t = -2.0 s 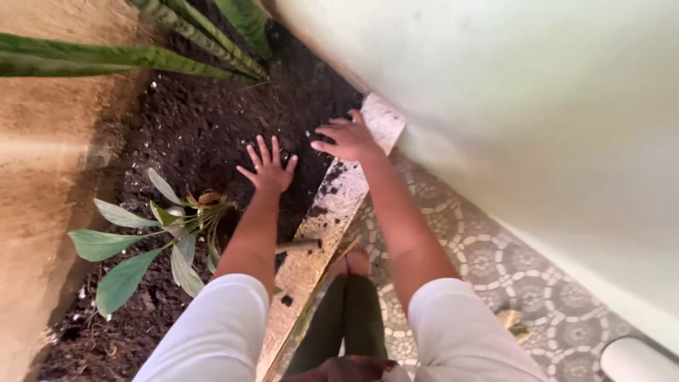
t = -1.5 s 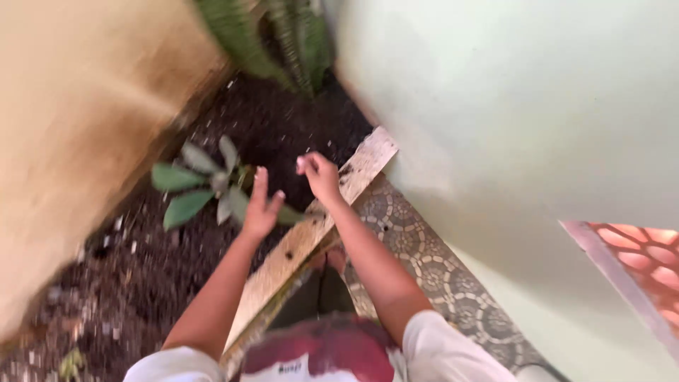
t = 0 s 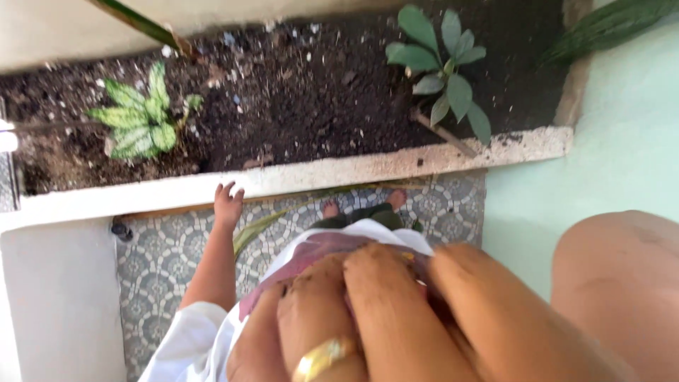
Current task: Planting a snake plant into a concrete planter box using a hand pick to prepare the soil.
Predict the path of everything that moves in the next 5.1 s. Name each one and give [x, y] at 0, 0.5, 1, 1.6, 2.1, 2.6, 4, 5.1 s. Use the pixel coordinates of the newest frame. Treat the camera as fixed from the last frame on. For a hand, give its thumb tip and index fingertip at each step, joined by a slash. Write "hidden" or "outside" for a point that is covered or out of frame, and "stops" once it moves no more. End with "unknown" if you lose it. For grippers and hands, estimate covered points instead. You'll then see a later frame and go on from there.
hand pick with wooden handle: [443, 134] [443, 134] [443, 134] [436, 144] [419, 135] [392, 111] [387, 44] [386, 58]
left hand: [243, 186]/[233, 177] [239, 187]/[228, 177] [248, 188]/[240, 181] [304, 210]/[298, 202] [320, 217]/[313, 209] [298, 197]/[278, 184] [303, 183]/[256, 174] [302, 184]/[256, 173]

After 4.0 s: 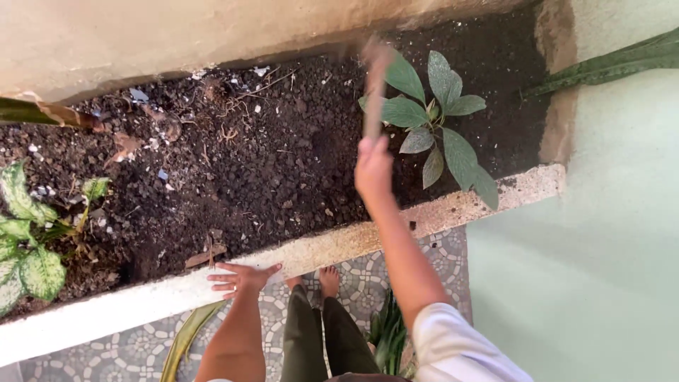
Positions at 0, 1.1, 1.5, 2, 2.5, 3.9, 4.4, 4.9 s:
hand pick with wooden handle: [373, 95] [370, 109] [344, 173] [401, 113] [341, 157] [344, 162] [356, 146] [344, 200]
right hand: [363, 146]/[369, 149] [356, 154]/[363, 162] [344, 197]/[355, 200] [383, 163]/[382, 169] [340, 183]/[349, 189] [343, 191]/[354, 197] [350, 174]/[356, 180] [349, 226]/[363, 222]

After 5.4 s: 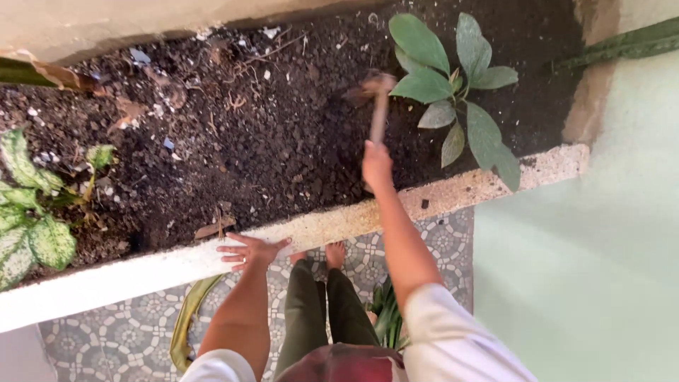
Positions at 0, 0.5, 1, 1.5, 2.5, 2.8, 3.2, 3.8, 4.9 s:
hand pick with wooden handle: [379, 111] [366, 188] [360, 110] [374, 133] [385, 93] [346, 122] [336, 159] [388, 118] [375, 162]
right hand: [367, 147]/[370, 153] [363, 218]/[370, 218] [356, 143]/[365, 148] [369, 169]/[377, 173] [368, 137]/[378, 137] [341, 143]/[350, 148] [331, 185]/[333, 193] [364, 154]/[364, 160] [358, 187]/[359, 197]

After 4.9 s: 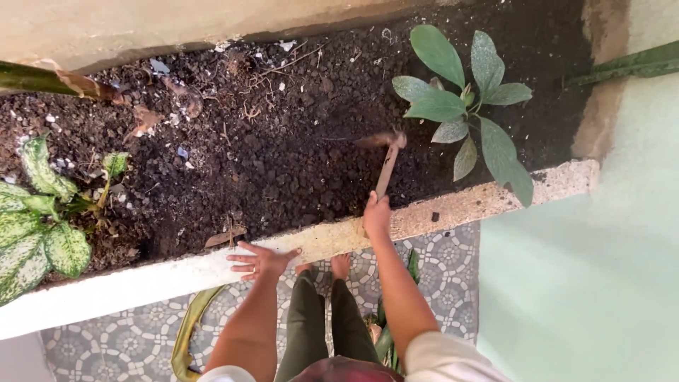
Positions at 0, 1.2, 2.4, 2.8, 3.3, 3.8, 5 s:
hand pick with wooden handle: [388, 167] [423, 153] [379, 139] [350, 172] [340, 119] [348, 117] [360, 137]
left hand: [299, 247]/[237, 242] [329, 157]/[333, 133] [335, 164]/[330, 136] [277, 173]/[283, 170] [305, 218]/[258, 235] [317, 231]/[256, 233] [319, 234]/[259, 236]
right hand: [371, 191]/[371, 201] [413, 187]/[413, 196] [373, 157]/[374, 166] [363, 205]/[365, 209] [369, 148]/[379, 139] [377, 134]/[389, 123] [395, 143]/[393, 129]

